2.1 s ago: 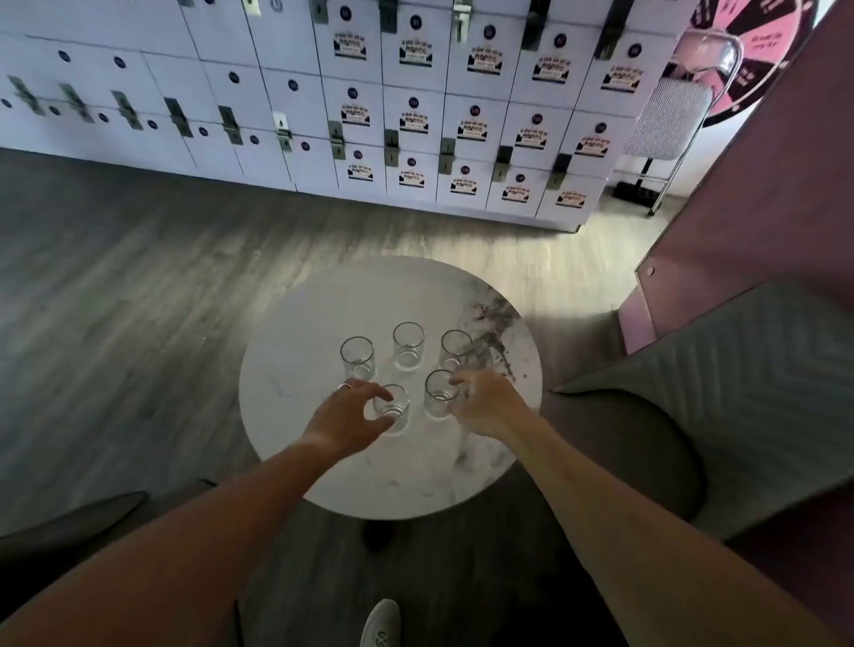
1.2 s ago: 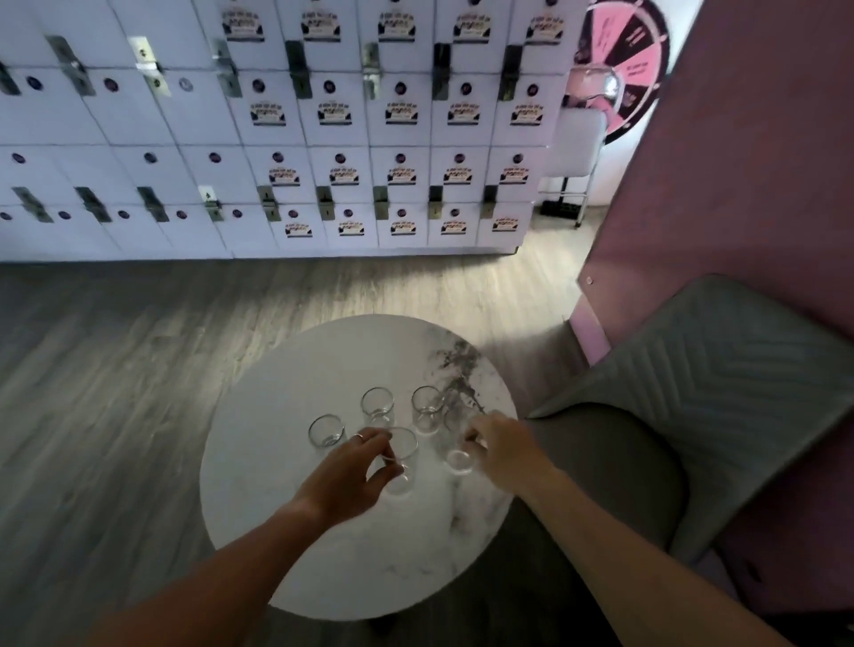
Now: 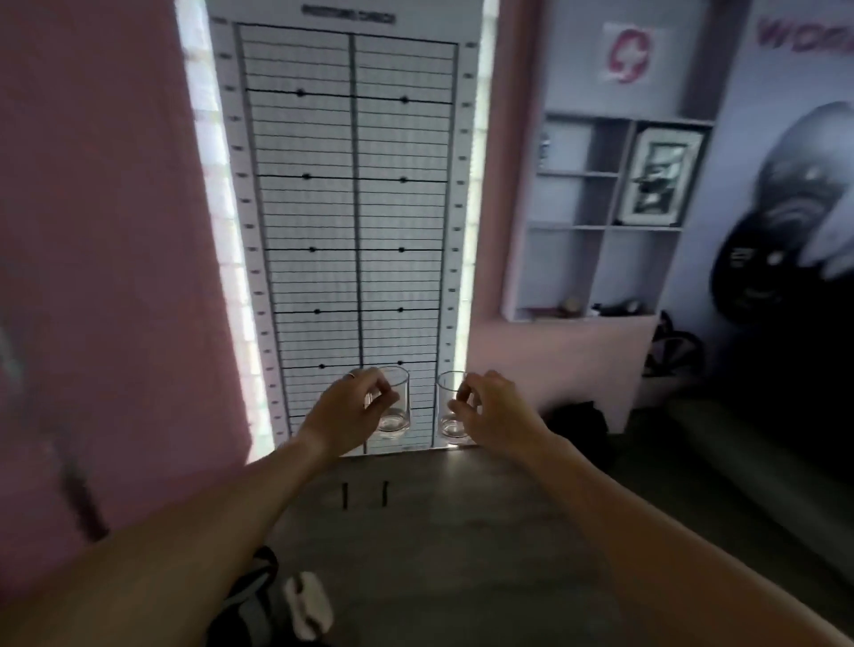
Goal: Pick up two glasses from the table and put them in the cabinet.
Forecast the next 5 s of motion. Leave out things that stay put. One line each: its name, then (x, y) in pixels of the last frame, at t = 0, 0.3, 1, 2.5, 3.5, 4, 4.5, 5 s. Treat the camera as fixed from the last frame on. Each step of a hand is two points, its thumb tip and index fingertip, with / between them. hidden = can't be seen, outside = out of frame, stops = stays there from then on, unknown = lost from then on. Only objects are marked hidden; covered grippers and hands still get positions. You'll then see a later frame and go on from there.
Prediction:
clear drinking glass: (391, 402) (501, 358) (551, 271) (544, 210) (530, 209) (536, 208) hidden hidden
clear drinking glass: (454, 406) (551, 368) (585, 279) (561, 211) (541, 209) (544, 209) hidden hidden
left hand: (403, 392)/(396, 397) (505, 350)/(500, 354) (555, 263)/(551, 266) (544, 207)/(543, 209) (537, 211)/(532, 205) (537, 218)/(534, 219) (489, 242)/(482, 241) (489, 319)/(481, 322)
right hand: (458, 399)/(465, 402) (549, 364)/(553, 366) (587, 273)/(590, 276) (562, 207)/(562, 208) (545, 210)/(544, 200) (544, 216)/(541, 214) (499, 237)/(495, 235) (482, 302)/(474, 304)

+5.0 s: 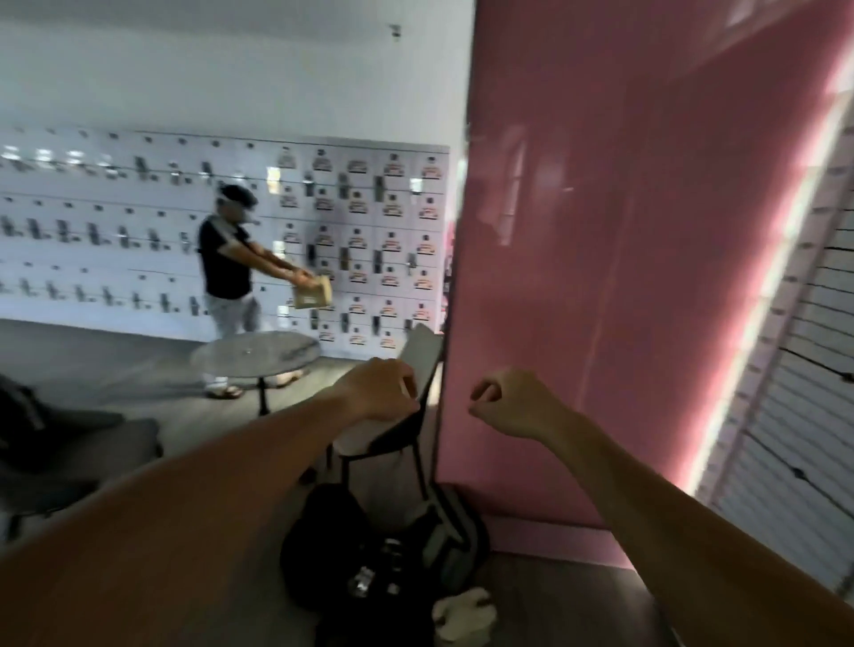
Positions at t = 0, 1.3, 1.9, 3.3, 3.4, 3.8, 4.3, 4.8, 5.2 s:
clear drinking glass: hidden (228, 336) (228, 336) (246, 341) (247, 330) (276, 279) (321, 270) (317, 316) (329, 381)
clear drinking glass: hidden (246, 329) (246, 329) (265, 338) (265, 327) (290, 279) (320, 271) (296, 331) (275, 410)
left hand: (408, 404)/(405, 397) (200, 305)/(201, 304) (219, 293)/(219, 292) (245, 336)/(242, 337) (246, 326)/(243, 326) (279, 281)/(277, 280) (321, 270)/(324, 271) (300, 308)/(300, 306) (294, 350)/(304, 354)
right hand: (462, 407)/(460, 402) (232, 302)/(235, 301) (241, 290)/(243, 289) (260, 334)/(266, 336) (262, 324)/(268, 327) (290, 281)/(296, 284) (319, 272)/(321, 274) (282, 313)/(279, 322) (261, 362)/(251, 374)

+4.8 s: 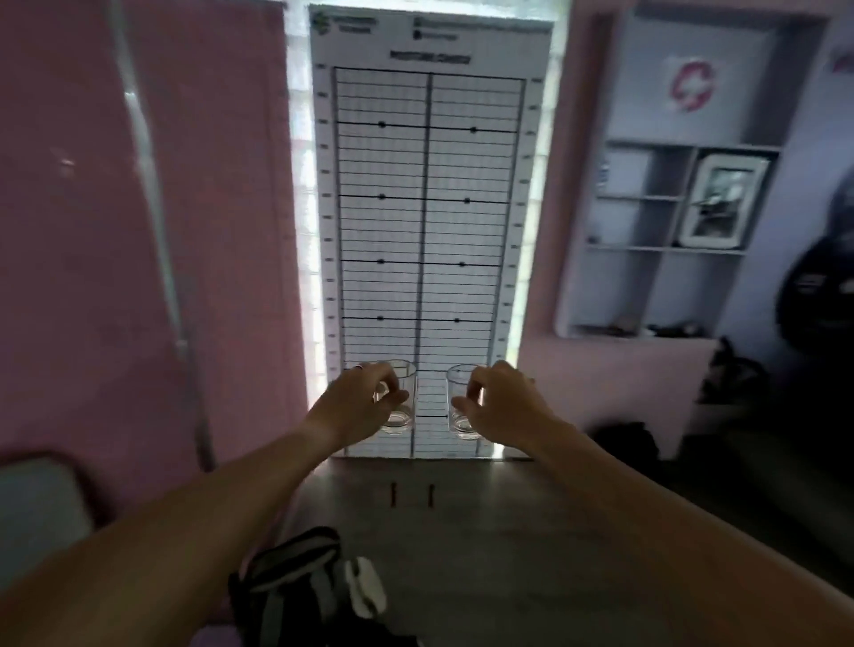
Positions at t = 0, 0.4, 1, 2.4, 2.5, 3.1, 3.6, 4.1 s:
clear drinking glass: (396, 395) (548, 363) (619, 318) (612, 241) (608, 234) (594, 234) stops
clear drinking glass: (464, 400) (607, 376) (673, 330) (641, 246) (633, 239) (613, 234) (602, 231) (597, 230)
left hand: (414, 393)/(404, 394) (565, 353)/(556, 354) (631, 307)/(630, 304) (620, 235)/(616, 237) (616, 230)/(611, 233) (598, 230)/(596, 230) (595, 230)/(593, 224) (590, 229)/(589, 226)
right hand: (457, 398)/(474, 402) (602, 362)/(615, 367) (666, 314)/(675, 319) (640, 240)/(645, 242) (634, 235)/(637, 237) (613, 230)/(614, 232) (603, 230)/(603, 225) (599, 232)/(599, 223)

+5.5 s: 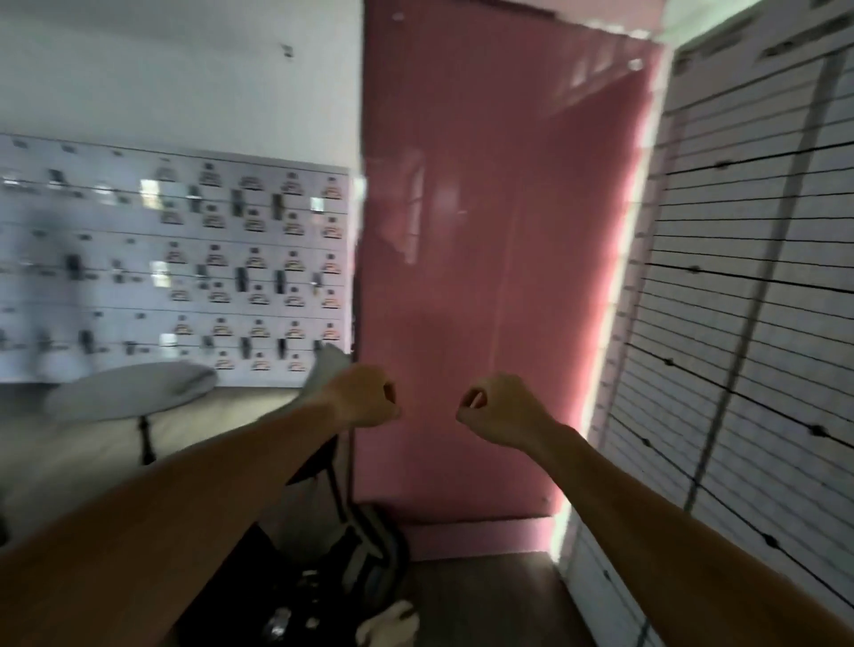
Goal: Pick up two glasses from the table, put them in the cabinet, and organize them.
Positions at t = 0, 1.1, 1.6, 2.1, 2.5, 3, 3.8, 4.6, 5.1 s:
clear drinking glass: hidden (171, 381) (171, 381) (171, 381) (171, 381) (171, 381) (172, 381) (243, 333) (247, 373)
left hand: (401, 412)/(387, 411) (95, 350)/(86, 351) (52, 327)/(44, 327) (86, 317)/(79, 316) (119, 308)/(113, 306) (145, 340)/(142, 340) (163, 382)/(168, 380) (229, 339)/(242, 333) (232, 386)/(273, 387)
right hand: (462, 413)/(461, 416) (152, 340)/(154, 339) (107, 323)/(112, 322) (126, 314)/(130, 313) (153, 306)/(155, 304) (172, 333)/(172, 333) (168, 374)/(171, 376) (225, 325)/(237, 329) (215, 355)/(224, 362)

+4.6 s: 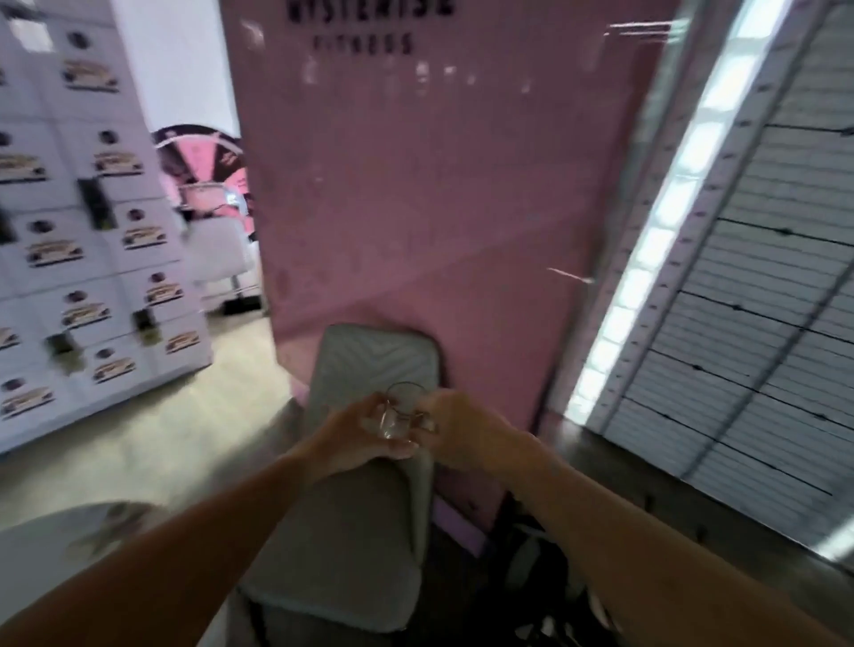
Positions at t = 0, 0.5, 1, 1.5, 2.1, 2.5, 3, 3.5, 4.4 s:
clear drinking glass: (403, 415) outside outside outside outside outside outside outside outside
left hand: (408, 455)/(398, 417) outside outside outside outside outside outside outside outside
right hand: (409, 431)/(411, 418) outside outside outside outside outside outside outside outside

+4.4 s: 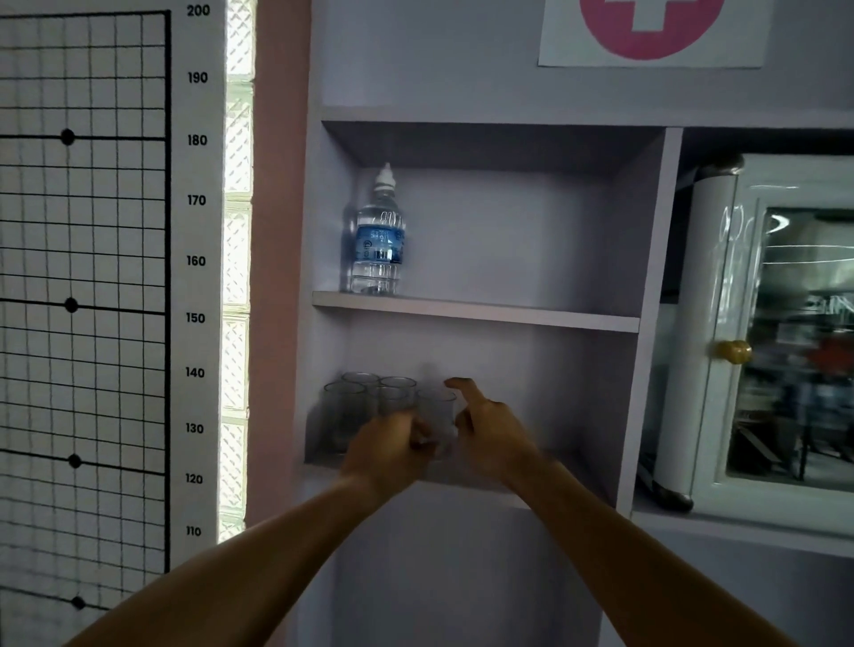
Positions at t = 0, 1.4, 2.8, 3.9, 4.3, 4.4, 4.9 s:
clear drinking glass: (344, 416) (344, 416) (344, 416) (352, 426) (439, 434) (471, 442) (511, 430)
clear drinking glass: (391, 416) (381, 420) (472, 415) (461, 411) stops
left hand: (435, 437)/(428, 445) (396, 435)/(379, 427) (478, 432)/(467, 420) (363, 441)/(351, 422) (463, 456)/(434, 419) (490, 460)/(460, 420) (517, 453)/(501, 431)
right hand: (464, 420)/(444, 383) (388, 408)/(387, 402) (487, 417)/(485, 400) (375, 406)/(368, 405) (468, 419)/(457, 418) (492, 423)/(481, 423) (529, 424)/(528, 405)

